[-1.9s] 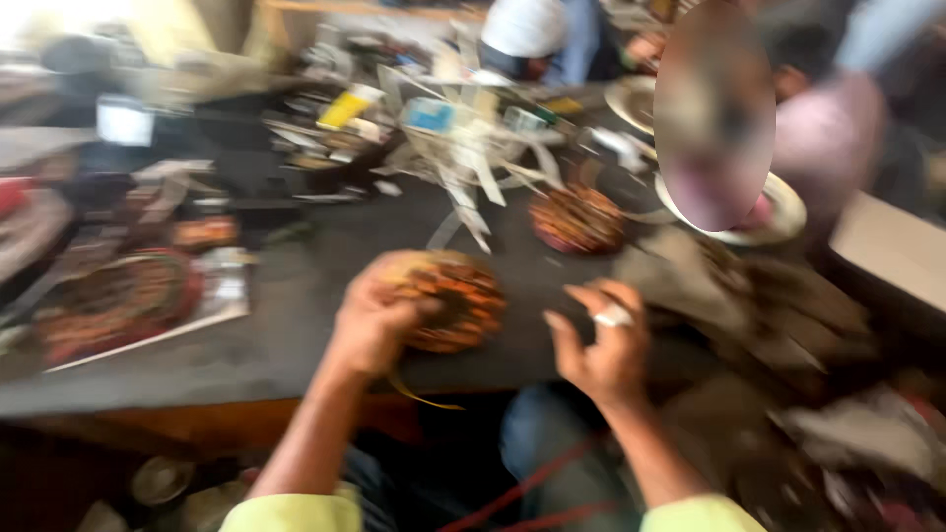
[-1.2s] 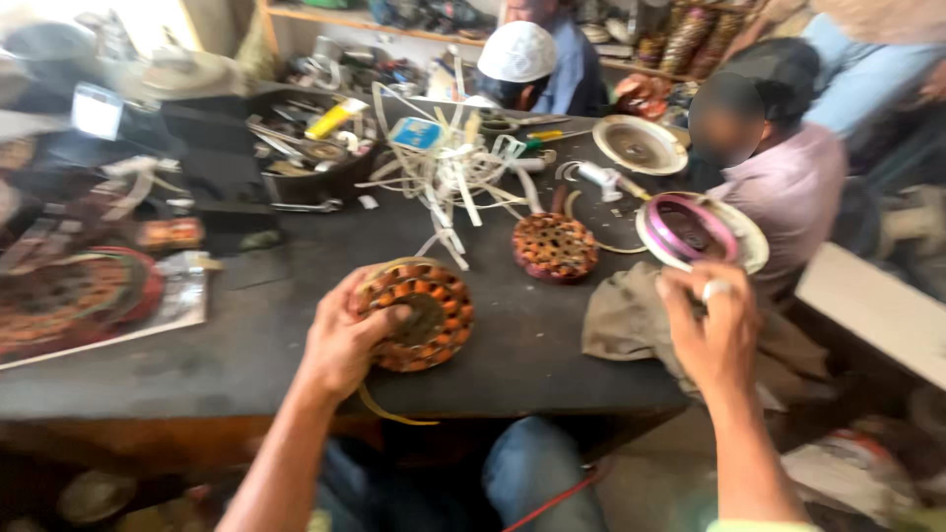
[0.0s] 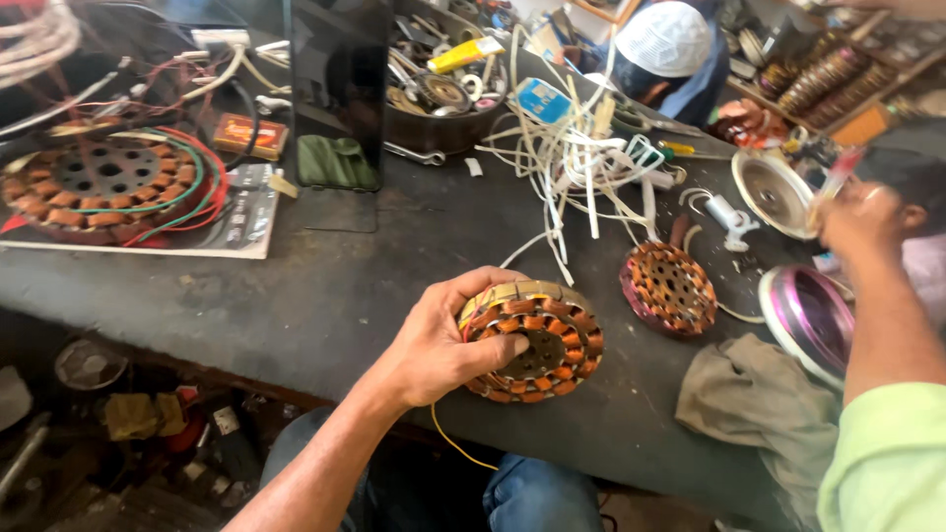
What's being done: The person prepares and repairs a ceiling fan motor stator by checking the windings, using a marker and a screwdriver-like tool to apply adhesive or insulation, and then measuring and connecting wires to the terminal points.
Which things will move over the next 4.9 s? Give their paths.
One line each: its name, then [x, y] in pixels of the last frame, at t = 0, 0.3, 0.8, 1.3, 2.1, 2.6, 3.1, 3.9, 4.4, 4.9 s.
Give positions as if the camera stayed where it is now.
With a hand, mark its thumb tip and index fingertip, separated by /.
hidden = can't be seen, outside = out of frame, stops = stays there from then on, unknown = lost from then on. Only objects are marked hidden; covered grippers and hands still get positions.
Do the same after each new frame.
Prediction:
tester screwdriver with red cap: [831, 189] [868, 267] [622, 435] [599, 421] [596, 422] [596, 414] [597, 411] [629, 413] [630, 310] [623, 320]
right hand: [817, 208]/[817, 210] [829, 276]/[879, 251] [580, 393]/[612, 387] [559, 376]/[581, 378] [559, 376]/[581, 378] [554, 368]/[578, 369] [552, 364]/[575, 364] [581, 378]/[614, 372] [573, 313]/[593, 310] [571, 314]/[592, 321]

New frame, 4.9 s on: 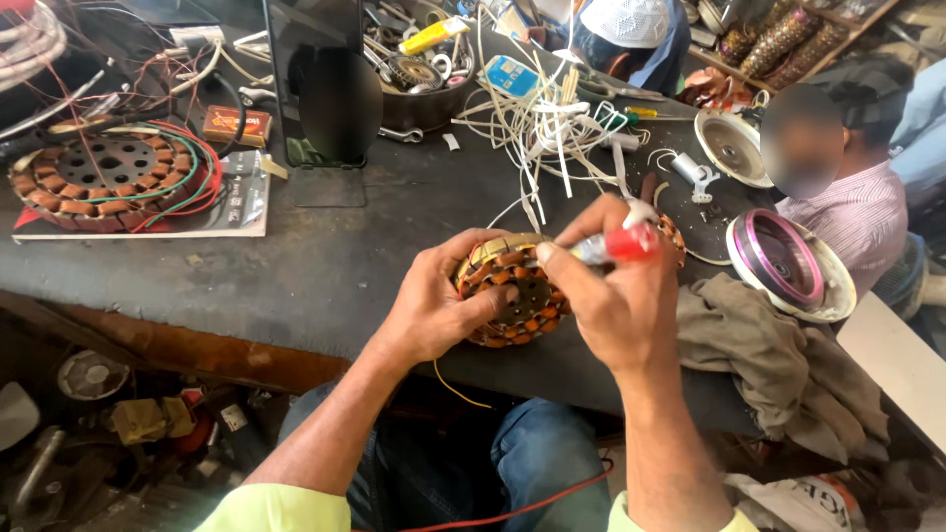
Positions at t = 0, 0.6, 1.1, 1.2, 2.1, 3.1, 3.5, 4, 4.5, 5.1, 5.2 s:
copper-wound fan stator with yellow lead: [511, 291] [514, 294] [521, 298] [521, 298] [523, 293] [536, 285] [527, 282] [506, 278] stops
tester screwdriver with red cap: [597, 250] [602, 317] [647, 319] [642, 314] [620, 330] [602, 331] [573, 346] [565, 320] [596, 278] [577, 289] [576, 284]
left hand: [506, 295]/[514, 245] [510, 300]/[514, 248] [516, 306]/[521, 256] [516, 306]/[522, 258] [523, 293]/[495, 220] [522, 277]/[535, 262] [510, 274]/[525, 254] [499, 255]/[498, 236] [502, 259]/[507, 241] [503, 260]/[499, 240] [502, 260]/[499, 239]
right hand: [552, 252]/[571, 256] [560, 287]/[581, 288] [608, 300]/[633, 295] [599, 293]/[622, 289] [585, 299]/[606, 300] [563, 302]/[591, 300] [546, 298]/[546, 293] [543, 275]/[540, 257] [560, 265]/[575, 251] [524, 278]/[549, 256] [522, 274]/[550, 251]

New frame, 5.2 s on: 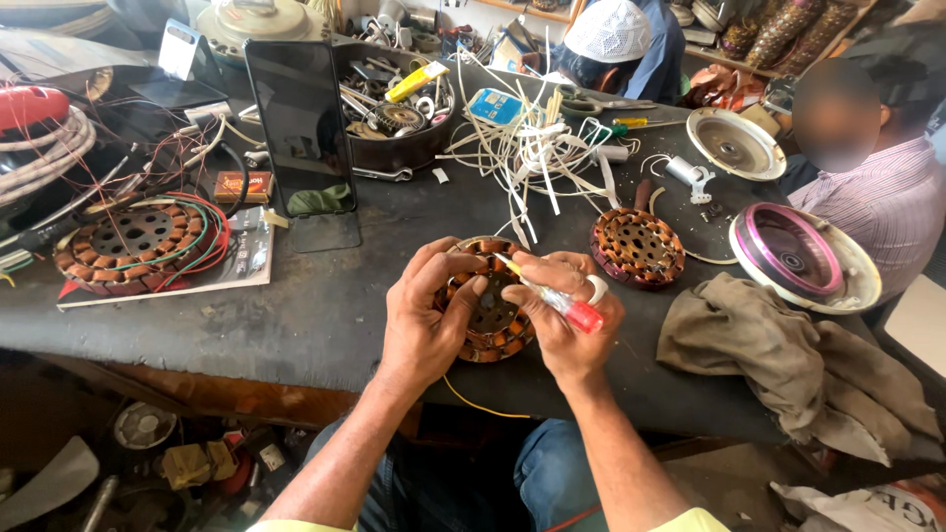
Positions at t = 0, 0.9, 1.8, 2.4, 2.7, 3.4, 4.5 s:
copper-wound fan stator with yellow lead: [489, 300] [504, 304] [510, 305] [507, 308] [511, 309] [501, 312] [503, 309]
tester screwdriver with red cap: [553, 297] [591, 303] [604, 262] [601, 294] [598, 270] [589, 318] [609, 358]
left hand: [481, 281]/[475, 262] [495, 299]/[503, 282] [494, 303]/[509, 293] [489, 308]/[507, 296] [481, 314]/[509, 295] [483, 313]/[504, 297] [486, 304]/[494, 286]
right hand: [501, 292]/[523, 268] [546, 295]/[567, 278] [539, 258]/[562, 260] [544, 277]/[562, 278] [538, 266]/[564, 272] [536, 288]/[558, 288] [571, 338]/[580, 320]

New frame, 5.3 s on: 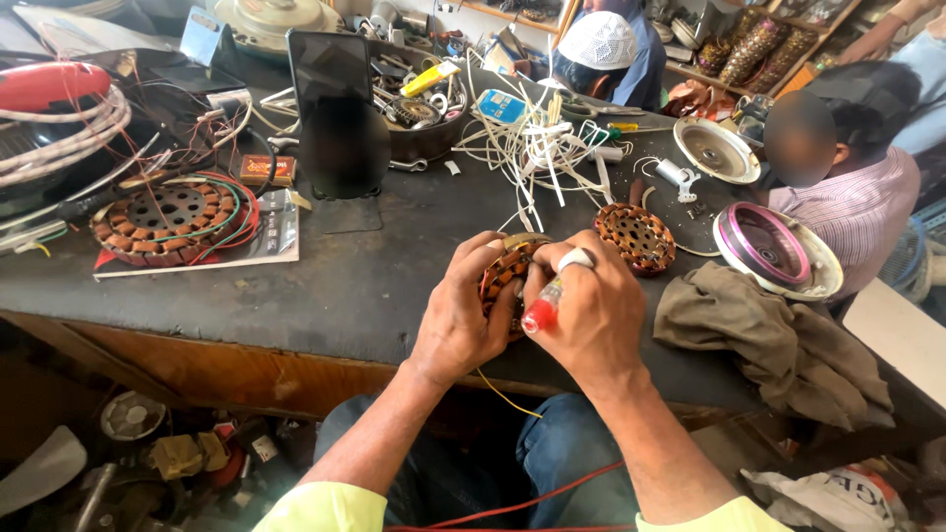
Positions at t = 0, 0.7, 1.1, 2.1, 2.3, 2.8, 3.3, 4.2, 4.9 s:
copper-wound fan stator with yellow lead: [513, 281] [507, 278] [493, 275] [524, 274] stops
tester screwdriver with red cap: [547, 300] [545, 295] [590, 299] [612, 284] stops
small white insulation paper piece: hidden hidden hidden [580, 291] [627, 319] [654, 363] [640, 370] [650, 361] [624, 296]
left hand: [513, 284]/[490, 241] [500, 284]/[476, 234] [476, 260]/[446, 210] [562, 291]/[563, 260] [620, 325]/[630, 304] [648, 369]/[648, 352] [632, 371]/[633, 360] [636, 364]/[640, 352] [524, 259]/[500, 217]
right hand: [532, 269]/[540, 261] [529, 277]/[544, 267] [571, 287]/[580, 276] [592, 297]/[582, 283] [623, 329]/[618, 309] [651, 370]/[661, 352] [641, 374]/[648, 364] [660, 356]/[665, 350] [630, 299]/[631, 291]

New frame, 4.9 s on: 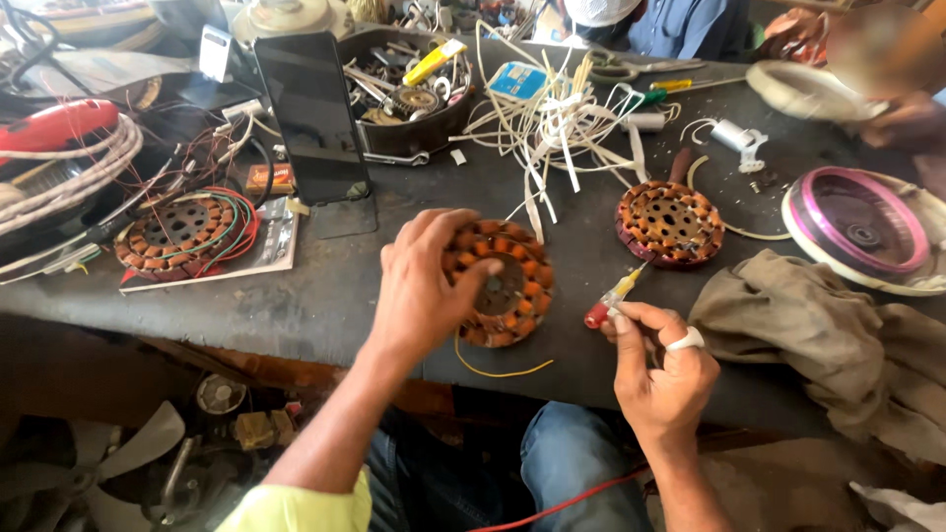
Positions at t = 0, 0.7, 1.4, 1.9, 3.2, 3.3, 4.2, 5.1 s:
copper-wound fan stator with yellow lead: [497, 282] [525, 305] [517, 306] [511, 303] [516, 310] stops
small white insulation paper piece: [613, 312] [624, 322] [567, 355] hidden [526, 316] [524, 316] [521, 310] hidden
left hand: [493, 272]/[466, 226] [521, 304]/[507, 269] [504, 309]/[507, 301] [504, 316]/[511, 304] [509, 327]/[510, 322] [511, 328]/[511, 320] [510, 341]/[511, 325] [500, 338]/[485, 335]
right hand: [620, 316]/[622, 306] [630, 326]/[630, 314] [582, 347]/[583, 341] [534, 314]/[535, 317] [546, 327]/[527, 319] [544, 324]/[525, 319] [535, 310]/[535, 306] [534, 312]/[532, 307]

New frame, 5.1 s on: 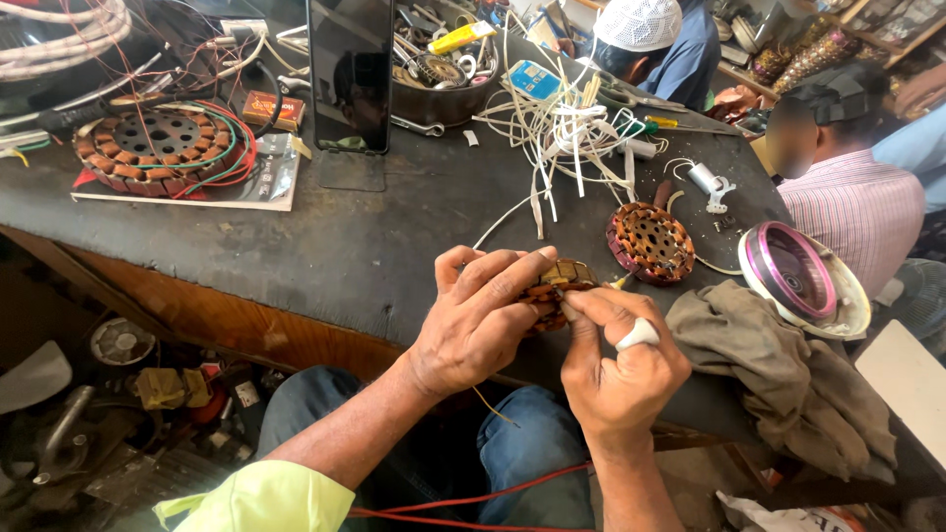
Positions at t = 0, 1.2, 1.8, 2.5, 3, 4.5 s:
copper-wound fan stator with yellow lead: [548, 296] [542, 295] [544, 298] [538, 366] [523, 379] [548, 292]
left hand: [534, 318]/[524, 313] [546, 305]/[529, 277] [540, 291]/[526, 285] [522, 406]/[512, 371] [511, 428]/[512, 434] [544, 285]/[543, 253]
right hand: [573, 298]/[579, 293] [562, 302]/[577, 259] [554, 293]/[571, 267] [560, 407]/[578, 383] [553, 420]/[563, 435] [599, 297]/[622, 300]

